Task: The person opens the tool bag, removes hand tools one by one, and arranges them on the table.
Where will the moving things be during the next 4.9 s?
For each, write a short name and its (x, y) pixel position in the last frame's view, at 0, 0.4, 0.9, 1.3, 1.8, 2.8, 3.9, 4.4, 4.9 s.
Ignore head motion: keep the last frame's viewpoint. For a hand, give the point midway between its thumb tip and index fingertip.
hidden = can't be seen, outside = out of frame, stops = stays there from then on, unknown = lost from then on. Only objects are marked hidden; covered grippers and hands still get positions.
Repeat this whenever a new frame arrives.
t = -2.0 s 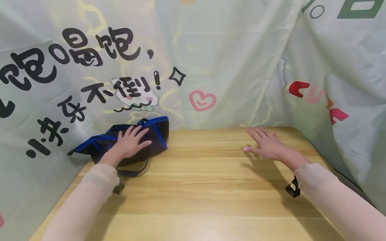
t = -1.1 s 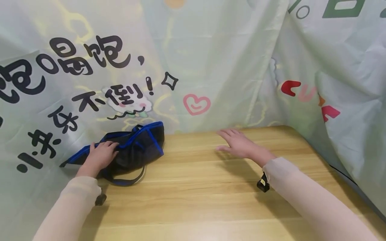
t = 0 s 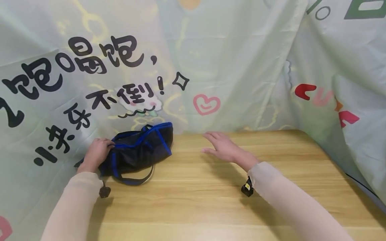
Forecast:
black tool bag with blue trim: (131, 152) (139, 154) (148, 159) (156, 164) (165, 170) (175, 178) (176, 173) stops
left hand: (115, 146) (122, 152) (136, 157) (149, 162) (162, 168) (169, 148) (179, 124) stops
right hand: (205, 142) (193, 145) (184, 149) (178, 153) (172, 158) (182, 167) (190, 119) (186, 118) (183, 117)

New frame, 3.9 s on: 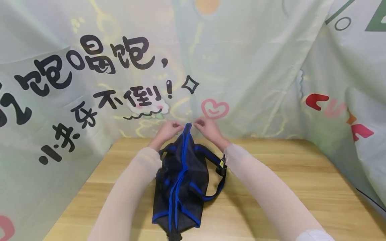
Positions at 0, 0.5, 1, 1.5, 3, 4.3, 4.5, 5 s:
left hand: (186, 127) (188, 128) (187, 130) (186, 128) (184, 125) (187, 146) (187, 152) (187, 154)
right hand: (197, 124) (193, 122) (190, 121) (190, 123) (192, 150) (192, 167) (192, 166) (194, 161)

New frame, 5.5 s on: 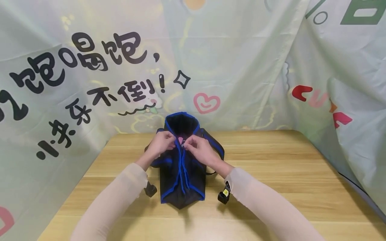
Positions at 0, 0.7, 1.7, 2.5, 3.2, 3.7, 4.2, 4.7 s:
left hand: (178, 139) (172, 141) (169, 142) (169, 142) (161, 146) (153, 148) (160, 149) (160, 148)
right hand: (188, 146) (185, 169) (189, 196) (197, 148) (202, 146) (222, 160) (217, 155) (202, 142)

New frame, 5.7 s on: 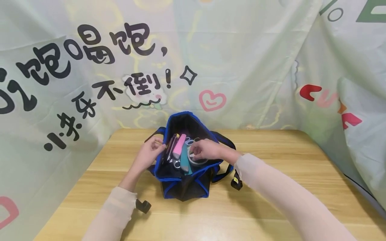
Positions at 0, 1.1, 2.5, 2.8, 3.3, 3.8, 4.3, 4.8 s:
white tape roll with yellow core: (197, 155) (194, 144) (240, 134) (241, 139) stops
left hand: (167, 145) (165, 141) (156, 136) stops
right hand: (195, 157) (199, 148) (242, 142) (246, 147) (247, 148) (248, 147) (241, 138) (219, 130)

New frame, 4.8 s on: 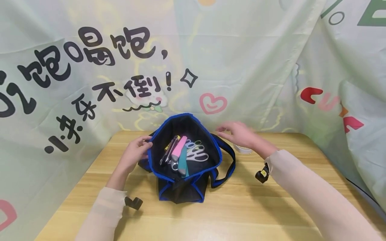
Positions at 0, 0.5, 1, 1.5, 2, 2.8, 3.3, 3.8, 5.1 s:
pink utility knife: (179, 148) (179, 148) (179, 148) (179, 148) (179, 148) (184, 147) (184, 145) (181, 141) (223, 124)
right hand: (220, 133) (192, 125) (181, 122) (180, 137) (184, 142) (186, 145) (187, 144) (184, 139) (227, 123)

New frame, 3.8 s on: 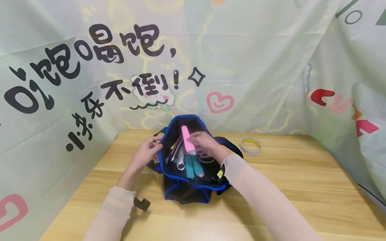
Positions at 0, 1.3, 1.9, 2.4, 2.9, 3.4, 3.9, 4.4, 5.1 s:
pink utility knife: (188, 141) (231, 125) (259, 136) (275, 149) (275, 155) (271, 155) stops
right hand: (191, 138) (235, 123) (262, 134) (276, 148) (276, 155) (274, 155) (275, 152) (262, 140) (225, 130)

